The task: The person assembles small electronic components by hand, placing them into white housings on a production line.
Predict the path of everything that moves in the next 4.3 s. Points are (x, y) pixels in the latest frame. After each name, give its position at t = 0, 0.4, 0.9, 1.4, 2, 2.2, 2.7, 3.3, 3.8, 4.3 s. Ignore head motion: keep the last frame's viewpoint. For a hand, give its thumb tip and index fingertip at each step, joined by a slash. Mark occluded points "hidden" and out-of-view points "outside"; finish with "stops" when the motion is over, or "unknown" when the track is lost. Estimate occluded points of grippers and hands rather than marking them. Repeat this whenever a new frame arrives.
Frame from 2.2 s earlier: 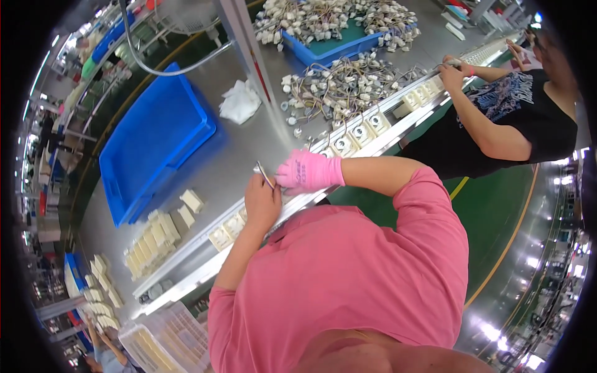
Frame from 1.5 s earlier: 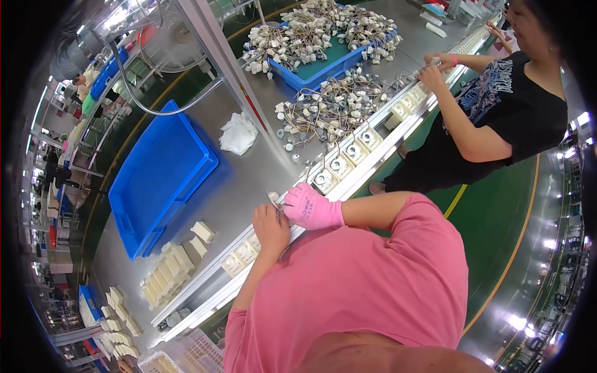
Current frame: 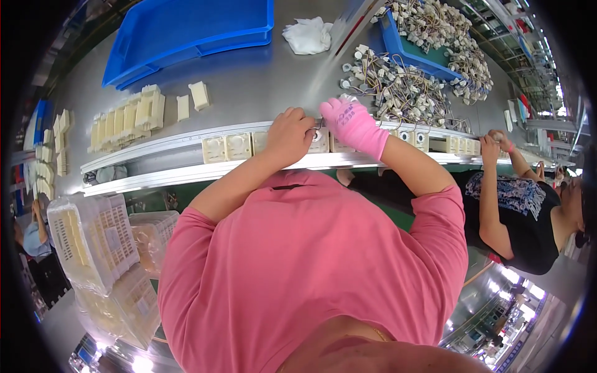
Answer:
small round motor with wires and white plug: hidden hidden hidden hidden hidden hidden hidden hidden (386, 83) (334, 52)
left hand: (311, 132)/(310, 128) (312, 132)/(311, 129) (311, 132)/(313, 128) (312, 134)/(313, 129) (315, 138)/(314, 131) (315, 138)/(314, 130) (316, 138)/(316, 130) (314, 136)/(314, 130) (306, 137)/(307, 130) (308, 86)/(311, 66)
right hand: (328, 126)/(325, 114) (321, 136)/(324, 127) (327, 133)/(328, 126) (330, 134)/(335, 129) (326, 145)/(326, 138) (325, 140)/(325, 135) (333, 134)/(335, 129) (333, 131)/(334, 125) (381, 89)/(386, 90) (347, 49)/(341, 53)

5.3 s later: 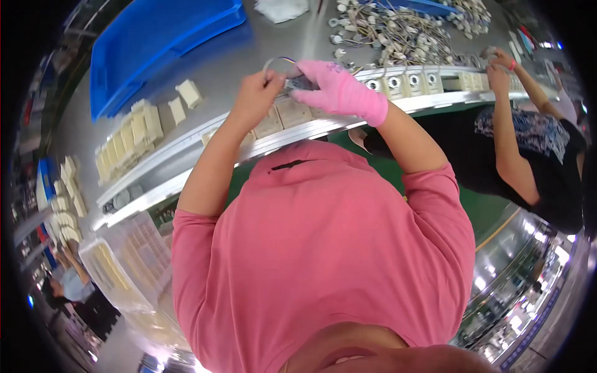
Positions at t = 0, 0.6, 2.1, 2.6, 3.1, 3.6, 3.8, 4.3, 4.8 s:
small round motor with wires and white plug: (300, 84) (250, 110) (238, 120) (238, 123) (234, 121) (401, 93) stops
small round motor with wires and white plug: hidden hidden hidden hidden hidden hidden (366, 20) outside outside
white square plastic housing: (214, 144) (214, 144) (214, 144) (214, 144) (214, 144) (230, 136) (235, 133) stops
white square plastic housing: (240, 133) (240, 133) (240, 133) (240, 133) (240, 133) (240, 133) (259, 124) (268, 120) (268, 120)
left hand: (281, 77)/(277, 91) (281, 110)/(278, 103) (285, 106)/(283, 102) (285, 105)/(284, 100) (281, 111)/(281, 101) (214, 117)/(210, 110) (241, 114)/(239, 109) (255, 86)/(250, 71) (272, 32)/(268, 4)
right hand: (295, 96)/(296, 80) (295, 119)/(290, 107) (301, 101)/(298, 90) (301, 103)/(299, 93) (298, 101)/(294, 89) (356, 46)/(356, 42) (363, 30)/(365, 29) outside outside

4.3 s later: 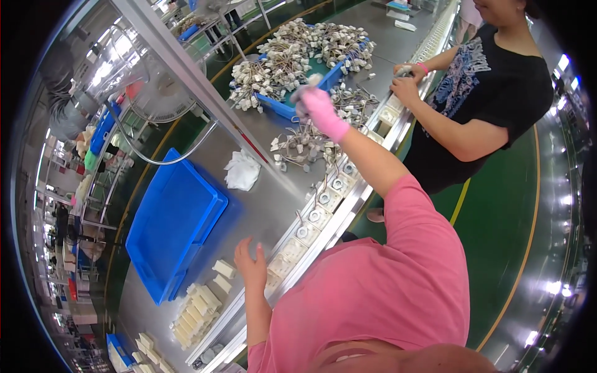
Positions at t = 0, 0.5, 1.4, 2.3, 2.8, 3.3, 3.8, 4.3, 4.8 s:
small round motor with wires and white plug: (300, 97) (223, 201) (270, 229) (284, 253) (283, 255) (272, 257) (287, 248) hidden hidden
left hand: (260, 248)/(251, 240) (244, 211)/(228, 195) (258, 221)/(266, 224) (284, 254)/(281, 249) (285, 255)/(282, 251) (289, 253)/(285, 244) (287, 251)/(285, 251) (288, 251)/(283, 251) (290, 248)/(286, 247)
right hand: (299, 91)/(294, 102) (226, 200)/(225, 203) (275, 236)/(274, 223) (296, 259)/(295, 251) (292, 258)/(293, 251) (287, 264)/(280, 256) (295, 249)/(287, 242) (299, 248)/(292, 242) (297, 245)/(292, 240)

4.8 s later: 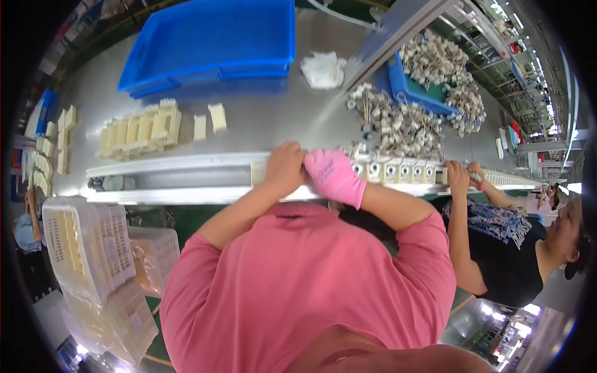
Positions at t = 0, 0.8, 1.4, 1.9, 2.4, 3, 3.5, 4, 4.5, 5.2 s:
small round motor with wires and white plug: hidden hidden hidden (399, 107) (434, 107) (324, 68) (291, 110) (296, 155) (290, 161) (287, 161)
white square plastic housing: (259, 173) (259, 173) (269, 173) (276, 173) (279, 172) (279, 172) hidden hidden hidden hidden
left hand: (303, 164)/(302, 160) (308, 166)/(310, 161) (290, 161)/(291, 150) (267, 161)/(260, 153) (278, 140)/(275, 133) (315, 124)/(315, 126) (291, 105)/(305, 107) (291, 155)/(283, 154) (285, 164)/(282, 160) (282, 163)/(283, 156)
right hand: (312, 170)/(312, 162) (320, 166)/(321, 157) (374, 107)/(375, 92) (398, 104)/(393, 105) (445, 102)/(440, 96) (354, 68)/(332, 76) (291, 133)/(298, 122) (300, 167)/(299, 155) (295, 175)/(300, 164) (288, 173)/(294, 168)

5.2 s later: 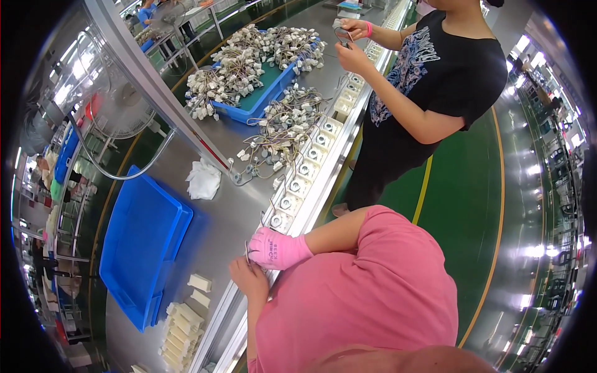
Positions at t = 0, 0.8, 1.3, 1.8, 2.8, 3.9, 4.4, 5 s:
small round motor with wires and white plug: (254, 259) (257, 259) (259, 263) (256, 267) hidden (265, 249) hidden hidden
small round motor with wires and white plug: hidden hidden hidden hidden (229, 200) (239, 176) (238, 161) (231, 244)
white square plastic housing: hidden (262, 262) (264, 265) hidden hidden (269, 249) stops
left hand: (253, 263)/(249, 260) (254, 261)/(250, 258) (254, 261)/(250, 261) (252, 263)/(249, 263) (256, 256)/(253, 255) (263, 251)/(253, 245) (240, 248)/(238, 243) (226, 237)/(237, 243)
right hand: (262, 264)/(261, 257) (256, 256)/(248, 252) (264, 256)/(253, 253) (269, 255)/(259, 252) (266, 254)/(258, 248) (251, 174)/(246, 169) (242, 162)/(239, 161) (241, 253)/(224, 234)

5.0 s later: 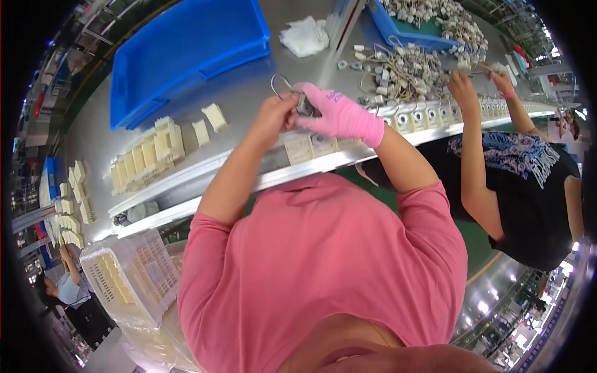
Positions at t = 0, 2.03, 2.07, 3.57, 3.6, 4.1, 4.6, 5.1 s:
small round motor with wires and white plug: (304, 104) (290, 149) (290, 149) (297, 140) (298, 141) (295, 147) hidden hidden
white square plastic housing: (215, 117) (215, 117) (215, 117) (215, 117) (215, 117) (215, 117) (215, 114) (220, 100)
white square plastic housing: (167, 135) (167, 135) (167, 135) (167, 135) (167, 135) (167, 135) (173, 132) (184, 129)
white square plastic housing: (298, 149) (286, 155) (287, 155) (306, 145) (307, 146) (304, 151) hidden hidden
left hand: (297, 95)/(300, 110) (279, 142)/(275, 142) (279, 142)/(276, 142) (297, 141)/(297, 135) (297, 141)/(297, 134) (272, 148)/(263, 130) (172, 131)/(184, 116) (175, 123)/(181, 115)
right hand: (302, 121)/(300, 92) (295, 149)/(289, 139) (295, 149)/(289, 139) (313, 137)/(311, 129) (312, 135)/(310, 127) (302, 146)/(291, 135) (216, 132)/(219, 121) (223, 121)/(221, 101)

